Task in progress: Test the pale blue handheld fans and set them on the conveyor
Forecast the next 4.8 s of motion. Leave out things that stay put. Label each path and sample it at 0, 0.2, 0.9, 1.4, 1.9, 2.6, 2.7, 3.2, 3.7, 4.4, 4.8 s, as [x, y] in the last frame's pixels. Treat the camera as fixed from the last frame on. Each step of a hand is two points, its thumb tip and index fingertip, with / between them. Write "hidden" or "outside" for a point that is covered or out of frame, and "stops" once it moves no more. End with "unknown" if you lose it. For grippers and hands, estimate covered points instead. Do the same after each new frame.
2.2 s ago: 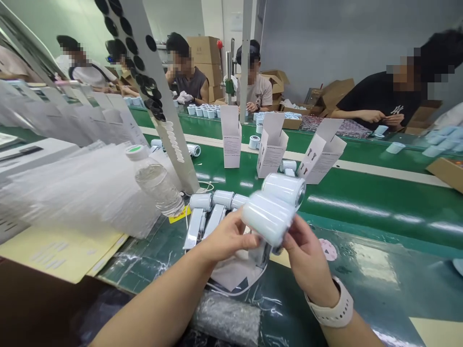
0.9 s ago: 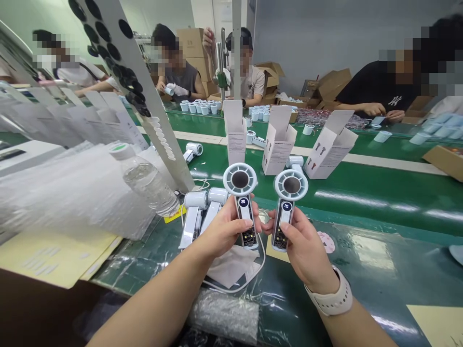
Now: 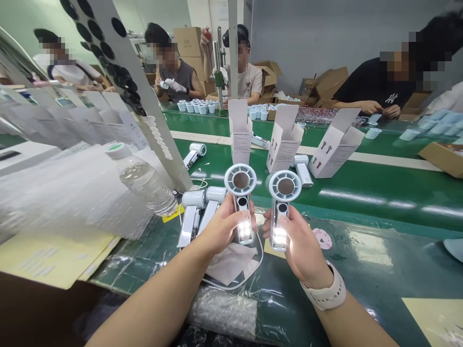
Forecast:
pale blue handheld fan: [242, 200] [242, 200] [252, 204] [252, 208] [256, 210] [251, 238] [243, 241] [201, 201] [233, 212] [246, 218] [246, 221]
pale blue handheld fan: [283, 205] [285, 205] [283, 209] [290, 217] [289, 217] [296, 237] [294, 237] [383, 241] [286, 222] [256, 252] [343, 222]
left hand: [252, 212]/[250, 203] [253, 211]/[249, 203] [251, 213]/[251, 201] [251, 206]/[258, 204] [253, 205]/[257, 204] [258, 238]/[260, 223] [256, 241]/[251, 232] [225, 209]/[226, 201] [229, 190]/[250, 205] [243, 199]/[249, 195] [232, 192]/[258, 203]
right hand: [278, 212]/[272, 214] [280, 211]/[274, 213] [292, 205]/[279, 204] [298, 206]/[284, 213] [288, 206]/[282, 198] [271, 248]/[280, 216] [280, 254]/[288, 226] [323, 236]/[322, 225] [284, 214]/[286, 201] [257, 228]/[262, 207] [344, 230]/[346, 206]

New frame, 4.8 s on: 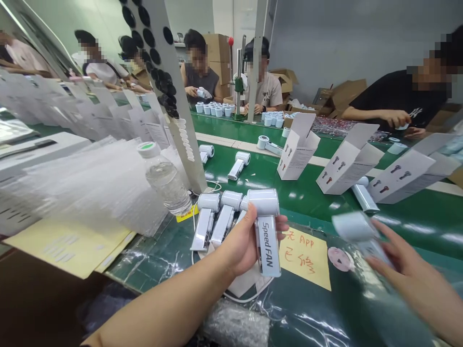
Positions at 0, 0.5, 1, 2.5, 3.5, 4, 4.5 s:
pale blue handheld fan: [265, 228] [234, 230] [238, 247] [268, 256] [287, 247] [290, 253] [457, 272]
pale blue handheld fan: [364, 241] outside hidden hidden hidden hidden hidden
pale blue handheld fan: [364, 195] [364, 195] hidden hidden [273, 215] stops
white charging cable: [253, 295] [253, 295] [253, 295] [224, 296] [243, 296] [244, 298] [267, 280]
left hand: [254, 198]/[277, 211] [254, 241]/[245, 192] [245, 258]/[239, 237] [223, 229]/[225, 227] [278, 272]/[273, 264] [266, 244]/[271, 241] [266, 226]/[264, 221]
right hand: [366, 250]/[368, 224] [393, 223]/[391, 213] unknown

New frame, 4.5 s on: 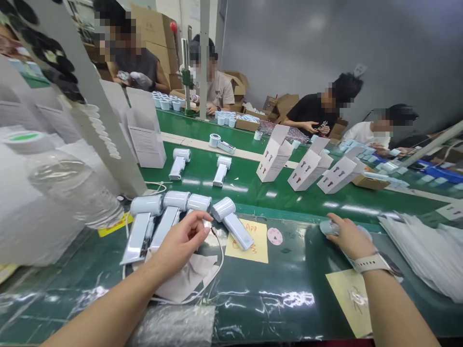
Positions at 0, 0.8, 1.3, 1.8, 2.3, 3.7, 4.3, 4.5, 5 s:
pale blue handheld fan: [232, 222] [232, 222] [223, 213] [202, 201] [192, 196] [172, 200] [192, 197] [220, 207] [210, 199]
pale blue handheld fan: [221, 170] [221, 170] [216, 177] [184, 199] [189, 194] [175, 183] hidden [230, 181] [235, 195]
white charging cable: [213, 280] [212, 280] [212, 280] [212, 280] [202, 297] [199, 296] [217, 263] [215, 268] [209, 274]
left hand: [210, 226]/[210, 223] [233, 220]/[222, 205] [231, 218]/[218, 189] [187, 183]/[210, 198] [179, 182]/[206, 195] [147, 189]/[190, 200] [194, 195]/[209, 193] [212, 210]/[224, 210] [220, 218]/[218, 199]
right hand: [330, 234]/[327, 219] [228, 193]/[229, 182] [229, 194]/[229, 189] [222, 232]/[217, 221] [211, 239]/[202, 231] [212, 231]/[207, 253] [228, 221]/[222, 218] [232, 222]/[235, 203] [232, 220]/[236, 214]

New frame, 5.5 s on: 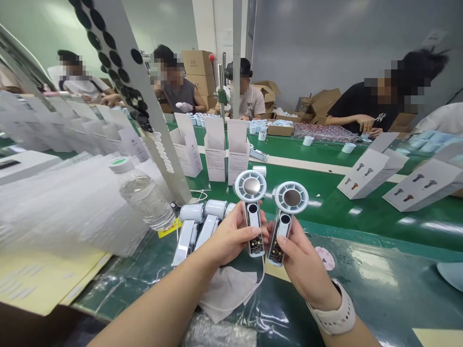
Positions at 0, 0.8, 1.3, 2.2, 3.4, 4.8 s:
pale blue handheld fan: [252, 208] [243, 204] [252, 209] [249, 213] [259, 214] [269, 221]
pale blue handheld fan: [287, 218] [281, 221] [284, 221] [287, 221] [289, 223] [303, 226]
left hand: [263, 231]/[259, 209] [254, 213]/[251, 204] [264, 221]/[259, 211] [249, 207]/[249, 209] [268, 231]/[259, 211] [266, 229]/[272, 214]
right hand: [276, 233]/[273, 216] [276, 229]/[271, 224] [278, 228]/[273, 221] [289, 223]/[283, 218] [298, 217]/[282, 214] [304, 216]/[298, 209]

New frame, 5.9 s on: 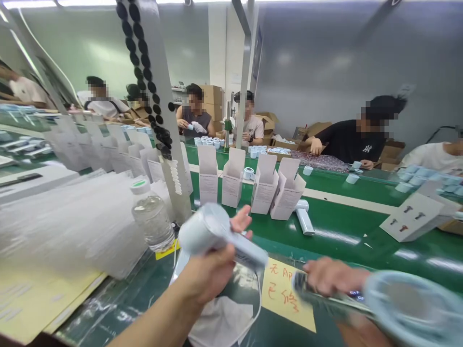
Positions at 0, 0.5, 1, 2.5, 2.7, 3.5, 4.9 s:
pale blue handheld fan: [217, 236] [234, 238] [258, 254] hidden hidden hidden hidden
pale blue handheld fan: [383, 307] [318, 266] [260, 301] hidden hidden hidden hidden
pale blue handheld fan: [304, 216] [304, 216] [304, 216] hidden [354, 208] [244, 224] [239, 225]
pale blue handheld fan: hidden hidden hidden [268, 254] [258, 233] [233, 224] [232, 232]
white charging cable: [255, 316] [255, 316] [255, 316] [255, 316] [255, 316] [251, 333] [226, 338]
left hand: [244, 250]/[245, 236] [240, 238]/[257, 231] [260, 251]/[261, 224] [260, 272]/[260, 252] [263, 240]/[261, 236] [223, 208]/[243, 220] [215, 222]/[243, 237]
right hand: [346, 302]/[335, 285] [295, 271]/[297, 236] [253, 280]/[267, 232] unknown

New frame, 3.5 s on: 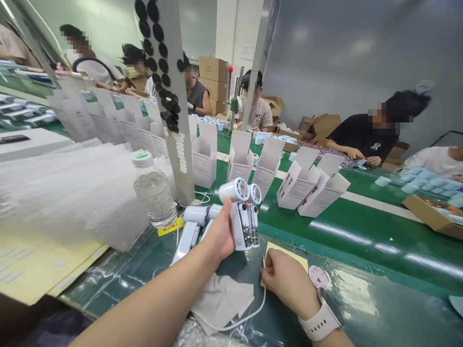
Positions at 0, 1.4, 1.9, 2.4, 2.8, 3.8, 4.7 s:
pale blue handheld fan: [252, 210] [253, 210] [252, 209] [260, 208] [275, 207] [298, 231] [294, 235]
pale blue handheld fan: [237, 209] [239, 216] [231, 213] [238, 218] [266, 235] [257, 216] [257, 216]
white charging cable: [253, 313] [238, 326] [244, 318] [252, 315] [273, 301] [277, 295] [270, 303]
left hand: [228, 191]/[248, 206] [222, 205]/[248, 222] [213, 196]/[241, 218] [218, 205]/[247, 222] [266, 239]/[271, 226] [270, 236]/[264, 215] [267, 227]/[259, 218]
right hand: [271, 266]/[271, 270] [251, 256]/[250, 277] [253, 253]/[251, 273] [257, 248]/[253, 271] [279, 244]/[275, 226] [285, 242]/[287, 230] [288, 240]/[282, 235]

